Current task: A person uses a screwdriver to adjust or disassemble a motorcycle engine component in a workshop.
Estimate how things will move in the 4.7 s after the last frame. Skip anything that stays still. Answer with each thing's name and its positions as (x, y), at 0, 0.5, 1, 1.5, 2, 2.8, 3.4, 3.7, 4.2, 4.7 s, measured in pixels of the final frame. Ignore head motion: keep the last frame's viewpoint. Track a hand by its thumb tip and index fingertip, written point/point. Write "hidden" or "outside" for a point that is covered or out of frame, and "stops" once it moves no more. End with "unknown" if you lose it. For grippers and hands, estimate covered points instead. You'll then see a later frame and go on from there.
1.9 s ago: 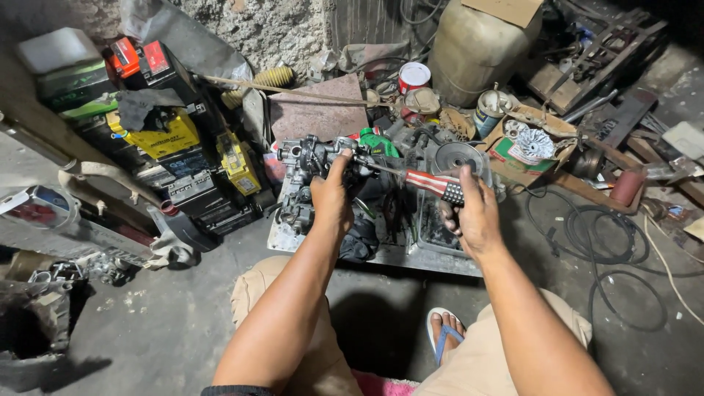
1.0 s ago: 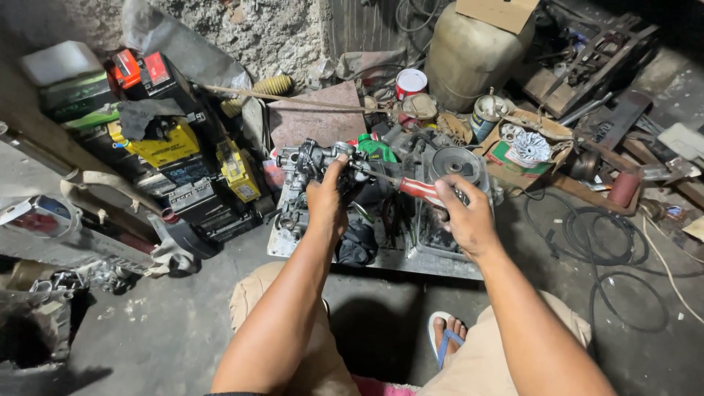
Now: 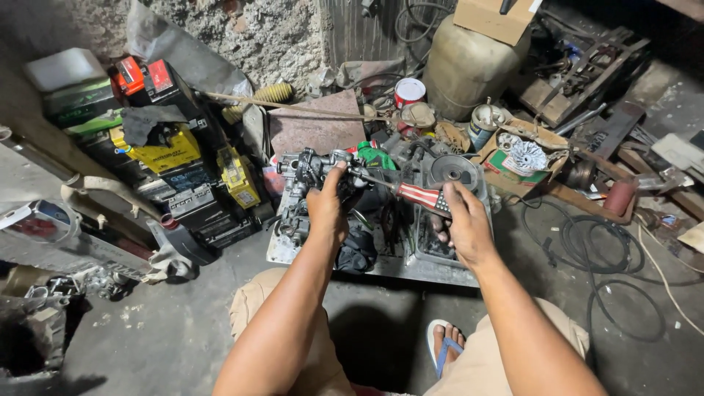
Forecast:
right hand: (451, 183)/(434, 189) (437, 193)/(437, 188) (444, 190)/(436, 187) (442, 190)/(440, 187) (431, 196)/(431, 187) (437, 196)/(441, 187) (447, 189)/(440, 187) (439, 194)/(445, 184) (442, 194)/(444, 183) (444, 189)/(438, 185)

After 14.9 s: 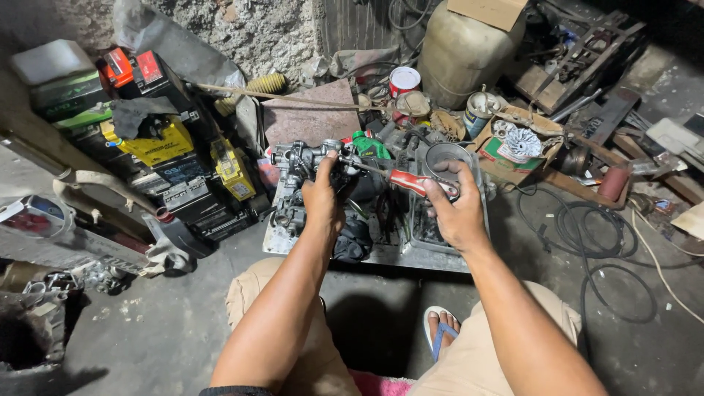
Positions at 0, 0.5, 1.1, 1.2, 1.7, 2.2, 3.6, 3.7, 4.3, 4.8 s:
right hand: (427, 180)/(436, 166) (437, 176)/(428, 177) (433, 178)/(436, 175) (445, 171)/(435, 173) (430, 180)/(435, 169) (441, 174)/(439, 167) (430, 178)/(436, 169) (437, 173)/(435, 169) (428, 178)/(435, 166) (439, 175)/(435, 168)

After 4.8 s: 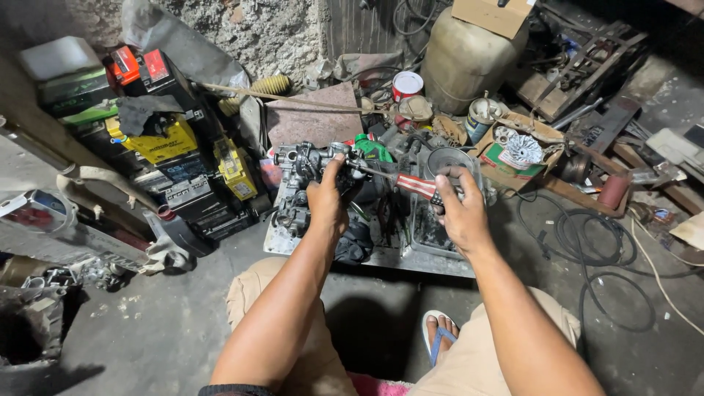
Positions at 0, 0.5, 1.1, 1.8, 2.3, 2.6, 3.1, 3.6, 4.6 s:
right hand: (442, 180)/(438, 173) (442, 179)/(439, 175) (427, 188)/(443, 171) (439, 183)/(439, 171) (451, 176)/(438, 173) (440, 180)/(438, 171) (444, 181)/(436, 175) (434, 186)/(444, 171) (426, 190)/(445, 168)

